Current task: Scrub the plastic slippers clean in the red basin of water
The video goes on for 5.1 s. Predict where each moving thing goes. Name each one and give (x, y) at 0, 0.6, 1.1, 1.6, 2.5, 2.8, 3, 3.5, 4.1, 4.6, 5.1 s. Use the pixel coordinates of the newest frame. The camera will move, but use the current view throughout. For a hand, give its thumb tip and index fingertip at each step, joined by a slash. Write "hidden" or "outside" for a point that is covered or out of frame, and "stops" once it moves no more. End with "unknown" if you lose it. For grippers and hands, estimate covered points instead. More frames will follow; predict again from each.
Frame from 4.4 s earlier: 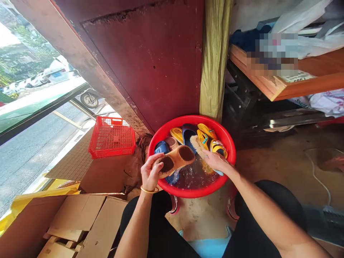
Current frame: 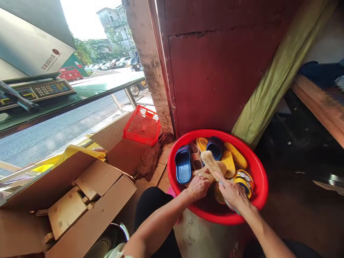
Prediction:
scrub brush with light blue handle: (214, 168) (220, 174) (215, 172) (233, 173) (250, 160) (246, 160) (227, 164) (212, 177) (229, 166) (224, 167) (216, 168)
beige slipper with brown sole pads: (212, 172) (208, 176) (205, 179) (201, 177) (223, 161) (232, 168) stops
blue slide slipper: (183, 165) (183, 165) (183, 165) (183, 165) (183, 165) (183, 165) (185, 166) (187, 168) (198, 161) (200, 163) (192, 159)
right hand: (222, 185)/(216, 173) (225, 186)/(222, 174) (228, 188)/(222, 175) (239, 188)/(234, 175) (249, 171)/(249, 162) (250, 175)/(249, 163) (234, 182)/(229, 170) (220, 189)/(214, 178) (230, 179)/(229, 168) (229, 182)/(224, 170) (224, 187)/(218, 174)

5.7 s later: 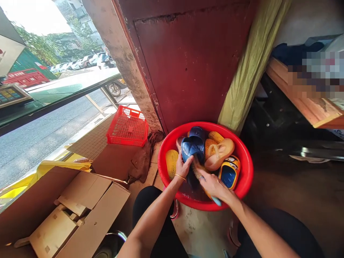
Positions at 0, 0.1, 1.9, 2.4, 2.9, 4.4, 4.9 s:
scrub brush with light blue handle: (200, 175) (195, 181) (198, 175) (209, 167) (194, 161) (215, 151) (198, 159)
left hand: (192, 157)/(187, 151) (186, 153)/(183, 149) (192, 159)/(192, 160) (197, 165)/(191, 158) unknown
right hand: (202, 178)/(196, 169) (203, 192)/(194, 180) (198, 177)/(193, 167) (218, 183)/(210, 171) (202, 174)/(197, 163) (214, 164)/(213, 154) (206, 176)/(201, 163)

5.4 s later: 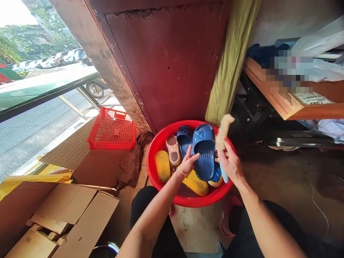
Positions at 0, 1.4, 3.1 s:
scrub brush with light blue handle: (222, 140) (210, 161) hidden
blue slide slipper: (204, 151) (217, 155) (217, 155)
yellow plastic slipper: (196, 183) (188, 178) (180, 162)
left hand: (198, 155)/(192, 145) (186, 170)/(183, 162) (173, 153)/(182, 154)
right hand: (221, 152)/(223, 142) (217, 169)/(211, 160) unknown

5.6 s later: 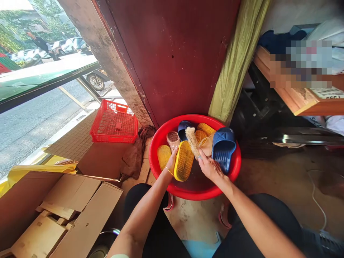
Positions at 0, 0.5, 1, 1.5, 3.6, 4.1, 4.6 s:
scrub brush with light blue handle: (195, 145) (198, 143) (198, 143) (190, 145) (194, 147) (189, 151) (192, 145)
yellow plastic slipper: hidden (183, 160) (185, 156) (189, 169) (178, 156) (175, 153) (181, 156)
right hand: (199, 161)/(197, 149) (202, 158)/(202, 148) (195, 162)/(198, 149) (194, 165)/(194, 152) (200, 161)/(198, 150) (196, 167)/(191, 155) (198, 163)/(194, 152)

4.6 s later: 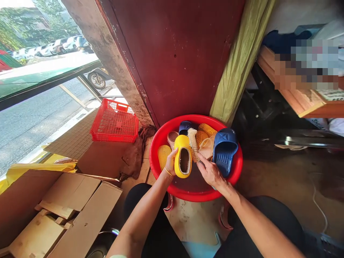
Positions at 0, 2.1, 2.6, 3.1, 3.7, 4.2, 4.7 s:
scrub brush with light blue handle: (195, 146) (184, 157) (188, 157) (181, 156) (199, 157) (192, 156) (196, 161)
yellow plastic slipper: (183, 156) (177, 154) (170, 150) (176, 155) (184, 161) (186, 164) hidden
left hand: (179, 148)/(187, 148) (170, 145)/(179, 144) (159, 144)/(170, 141) unknown
right hand: (200, 164)/(196, 153) (196, 173)/(191, 161) (198, 174)/(193, 162) (194, 173)/(187, 164) (206, 171)/(201, 162) (200, 171)/(195, 161) (201, 173)/(196, 166)

